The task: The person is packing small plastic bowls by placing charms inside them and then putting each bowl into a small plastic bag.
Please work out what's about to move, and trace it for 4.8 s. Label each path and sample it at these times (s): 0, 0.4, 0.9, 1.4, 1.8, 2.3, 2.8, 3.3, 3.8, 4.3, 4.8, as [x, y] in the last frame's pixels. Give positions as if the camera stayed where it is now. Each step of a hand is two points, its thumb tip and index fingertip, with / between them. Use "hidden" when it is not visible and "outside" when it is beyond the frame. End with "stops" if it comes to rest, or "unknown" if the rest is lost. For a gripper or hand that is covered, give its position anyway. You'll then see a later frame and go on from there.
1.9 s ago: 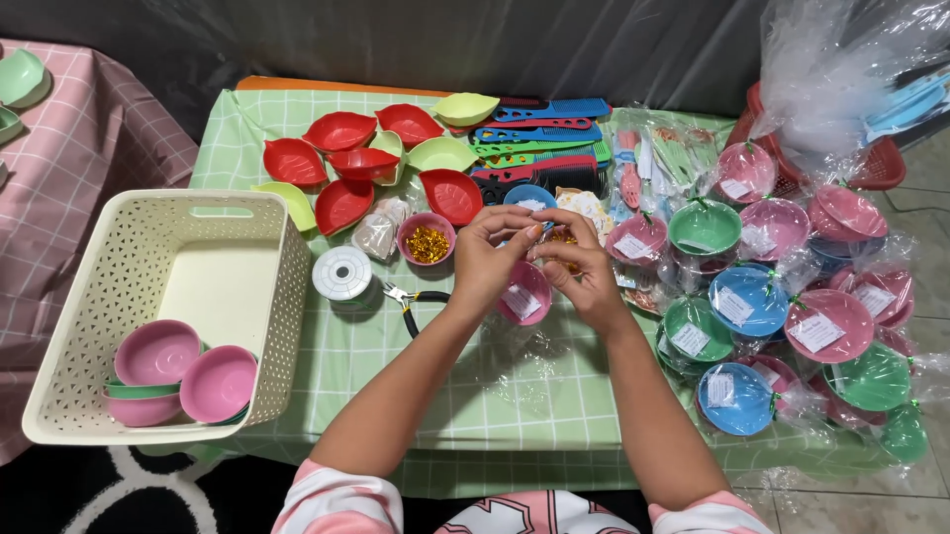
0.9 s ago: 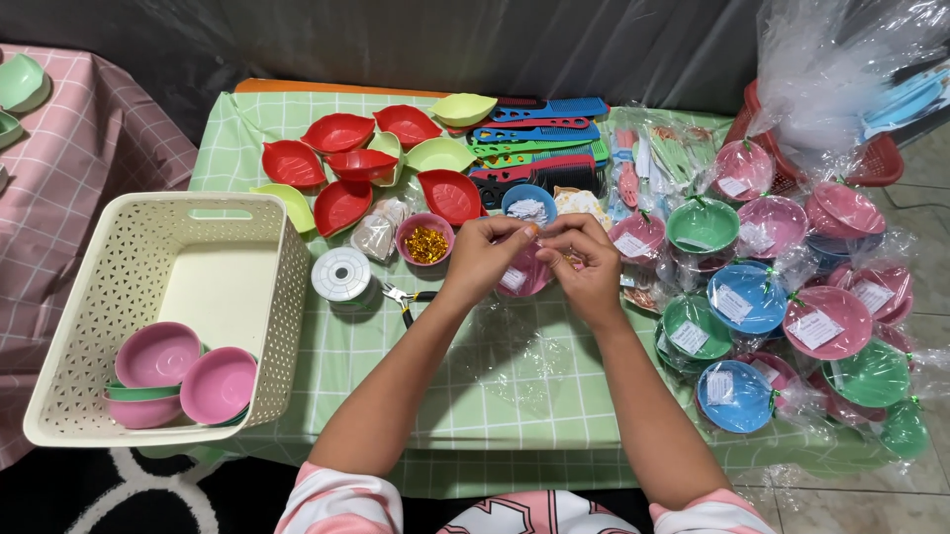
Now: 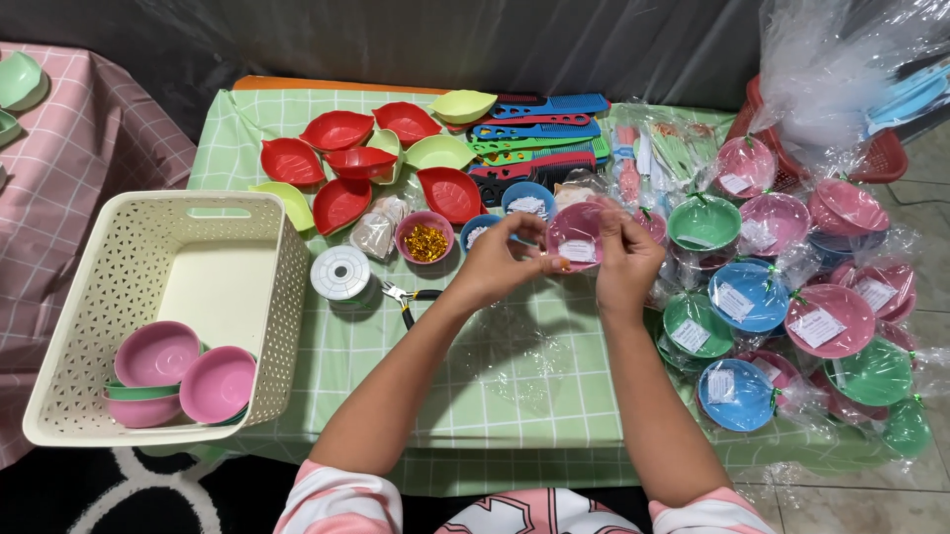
pink bowl in clear plastic bag: [579, 237] [593, 230] [548, 258] [555, 264] [541, 257] [530, 277] [524, 281] [543, 270] [548, 267] [542, 266] [532, 270]
left hand: [565, 265]/[546, 229] [553, 248]/[542, 245] [548, 226]/[552, 217] [542, 221]/[552, 230] [533, 220]/[539, 218] [528, 215]/[528, 215] [519, 209]/[507, 222] [549, 233]/[541, 225] [466, 188]/[504, 188] [554, 242]/[549, 219] [544, 234]/[539, 220]
right hand: [605, 210]/[598, 203] [624, 208]/[609, 218] [581, 222]/[560, 217] [591, 223]/[566, 235] [565, 226]/[548, 230] [541, 236]/[533, 246] [529, 247]/[524, 252] [567, 227]/[548, 237] [579, 226]/[550, 237] [572, 228]/[547, 240] [554, 229]/[535, 239]

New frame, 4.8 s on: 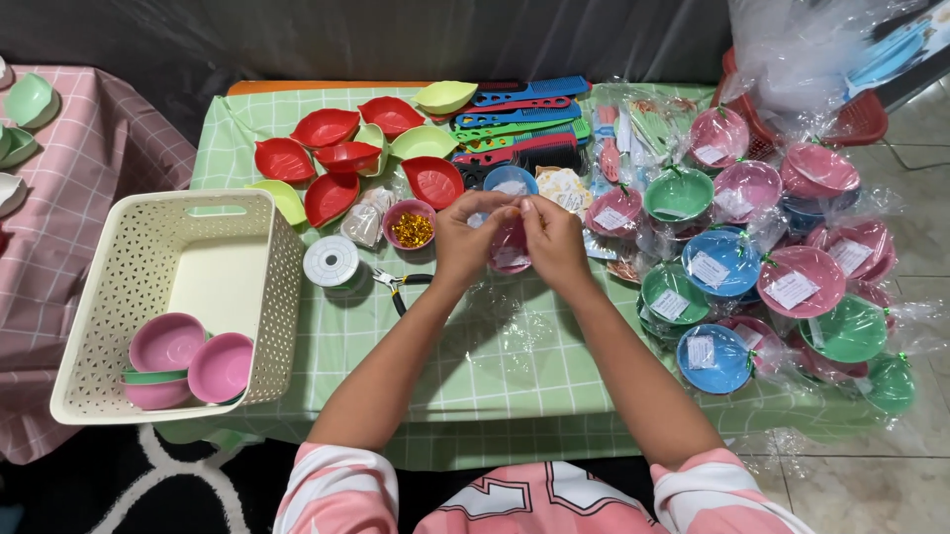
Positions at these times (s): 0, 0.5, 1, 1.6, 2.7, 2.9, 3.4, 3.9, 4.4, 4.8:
pink bowl in clear plastic bag: [509, 246] [500, 253] [509, 246] [510, 265] [509, 259] [508, 263] [503, 272] [493, 281] [560, 309] [566, 303]
left hand: [518, 210]/[513, 198] [517, 207]/[510, 207] [501, 189]/[493, 153] [511, 227]/[511, 230] [502, 222]/[491, 216] [507, 229]/[493, 228] [502, 222]/[512, 227] [508, 232]/[507, 229] [495, 236]/[499, 229] [485, 388]/[491, 354]
right hand: [527, 205]/[510, 217] [509, 219]/[493, 226] [532, 214]/[505, 221] [524, 226]/[518, 237] [519, 228]/[511, 231] [514, 229]/[508, 229] [504, 246]/[503, 228] [497, 255]/[496, 253] [566, 300]/[536, 288] [559, 276]/[538, 232]

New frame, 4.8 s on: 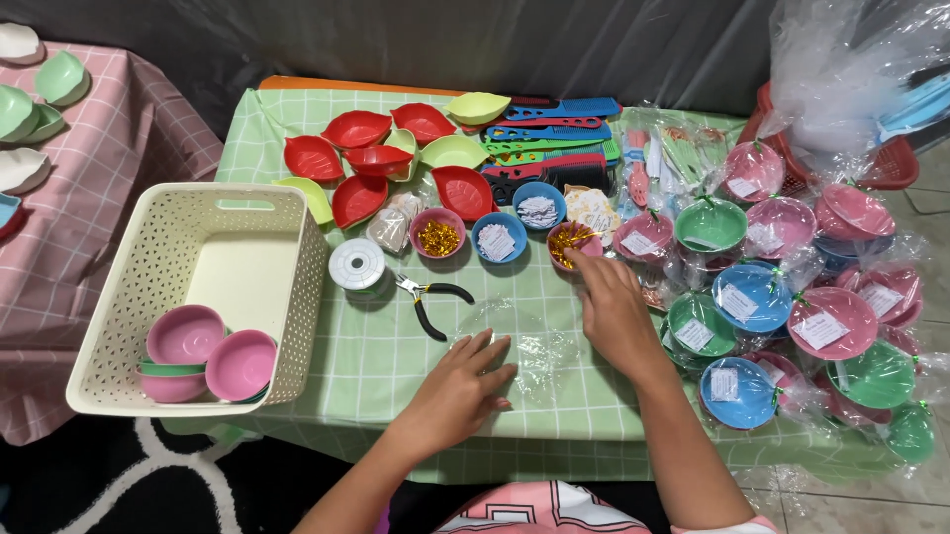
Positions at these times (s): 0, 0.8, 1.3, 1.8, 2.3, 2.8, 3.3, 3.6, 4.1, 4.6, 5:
pink bowl in clear plastic bag: [596, 324] [614, 310] stops
white spool of green twist tie: [358, 267] [358, 267] [354, 292] [360, 293] [361, 292] [359, 291] [365, 291] [365, 290] [365, 288] [369, 290] [342, 275]
green twist tie piece: hidden hidden hidden [414, 290] [401, 277] [392, 272] [397, 271] [401, 270] [404, 278] [399, 287] [395, 295]
left hand: [504, 404]/[512, 370] [355, 343]/[381, 305] [389, 313]/[384, 291] [393, 306]/[398, 303] [388, 302]/[386, 292] [383, 298]/[383, 293] [385, 300]/[367, 305] [387, 301]/[367, 305] [390, 302]/[385, 290] [379, 306]/[394, 306] [364, 311]/[379, 281]
right hand: [587, 297]/[570, 251] [381, 298]/[386, 300] [413, 286]/[409, 281] [434, 263]/[430, 276] [430, 339]/[428, 283] [428, 306]/[415, 280] [420, 321]/[409, 307] [414, 312]/[414, 311] [400, 302]/[416, 334] [406, 301]/[426, 321] [413, 303]/[434, 307]

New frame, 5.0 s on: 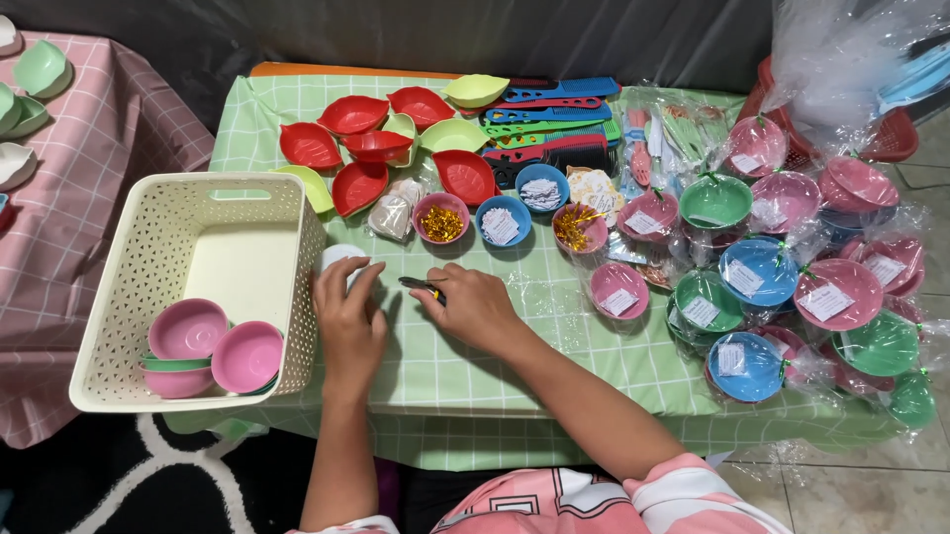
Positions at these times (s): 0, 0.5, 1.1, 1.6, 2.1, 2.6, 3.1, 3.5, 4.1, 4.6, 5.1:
pink bowl in clear plastic bag: [617, 291] [617, 291] [617, 291] [617, 291] [555, 256] [537, 260] [533, 232] [538, 242] [539, 250] [523, 256] [516, 268]
black-handled cutting pliers: [430, 289] [421, 297] [413, 283] stops
green twist tie piece: [399, 282] [394, 293] [421, 301] [593, 316] [601, 323] [552, 321] stops
left hand: [368, 300]/[382, 269] [382, 292]/[394, 290] [417, 306]/[400, 303] [585, 310]/[563, 270] [596, 244]/[583, 246] [572, 222]/[563, 222] [534, 196]/[535, 186] [549, 212]/[541, 203] [545, 213]/[540, 210] [539, 213]/[537, 208] [533, 204]/[526, 202]
right hand: [417, 291]/[437, 294] [418, 311]/[435, 295] [428, 281]/[417, 269] [609, 302]/[611, 301] [596, 323]/[604, 313] [569, 227]/[559, 188] [548, 186]/[534, 181] [568, 191]/[535, 202] [572, 197]/[542, 214] [538, 220]/[522, 228] [525, 232]/[528, 244]

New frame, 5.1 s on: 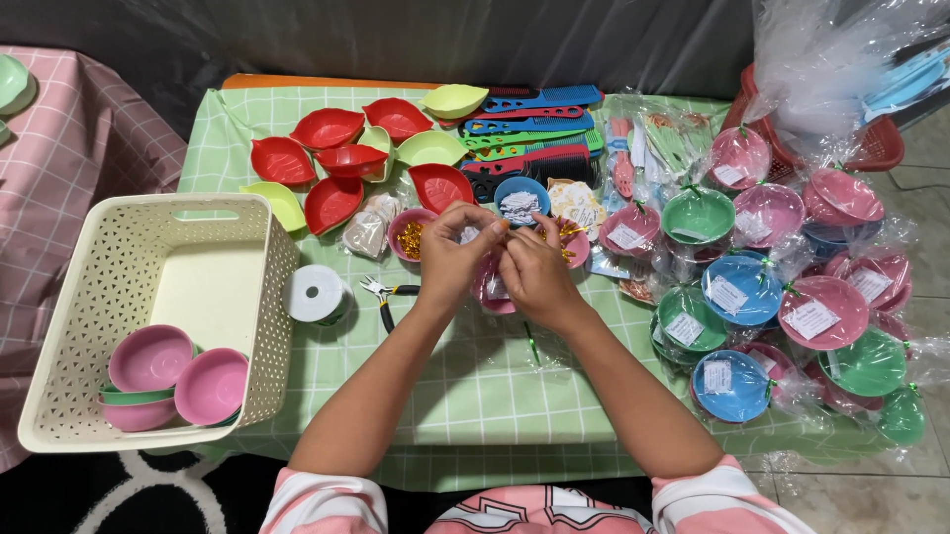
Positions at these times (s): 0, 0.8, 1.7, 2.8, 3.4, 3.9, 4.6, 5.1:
pink bowl in clear plastic bag: [496, 286] [512, 264] [512, 267] [508, 279] [511, 285] [509, 297] [522, 275] [516, 272]
left hand: [509, 224]/[501, 223] [515, 232]/[515, 226] [502, 231]/[502, 223] [509, 237]/[512, 226] [503, 236]/[509, 226] [511, 253]/[514, 218] [513, 243]/[505, 206] [523, 241]/[529, 233]
right hand: [503, 251]/[507, 263] [531, 226]/[516, 240] [523, 235]/[516, 244] [522, 235]/[507, 246] [504, 252]/[510, 260] [502, 264]/[509, 274] [534, 226]/[506, 215] [529, 234]/[507, 196]

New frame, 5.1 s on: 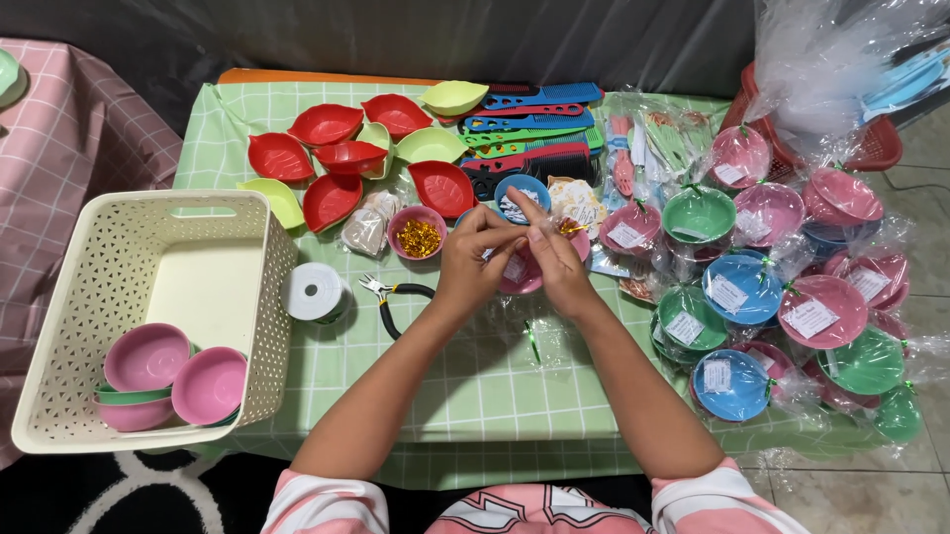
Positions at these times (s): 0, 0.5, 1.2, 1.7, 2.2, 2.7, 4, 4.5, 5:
pink bowl in clear plastic bag: [518, 268] [517, 262] [518, 275] [513, 274] [491, 252] [506, 265] [501, 270] [493, 288] [499, 272]
green twist tie piece: [531, 343] [531, 343] [531, 343] [531, 343] [531, 329] [531, 233] [522, 239] [513, 258] [523, 255]
left hand: [525, 238]/[532, 229] [518, 232]/[522, 228] [524, 240]/[531, 236] [525, 240]/[526, 231] [496, 219]/[493, 221] [514, 232]/[514, 232] [516, 240]/[516, 234] [515, 257]/[519, 255] [501, 225]/[515, 234]
right hand: [532, 230]/[510, 192] [525, 239]/[534, 225] [527, 239]/[530, 227] [518, 233]/[521, 229] [537, 344]/[546, 345] [550, 237]/[540, 231] [528, 258]/[533, 230] [506, 280]/[507, 244] [518, 265]/[523, 252]

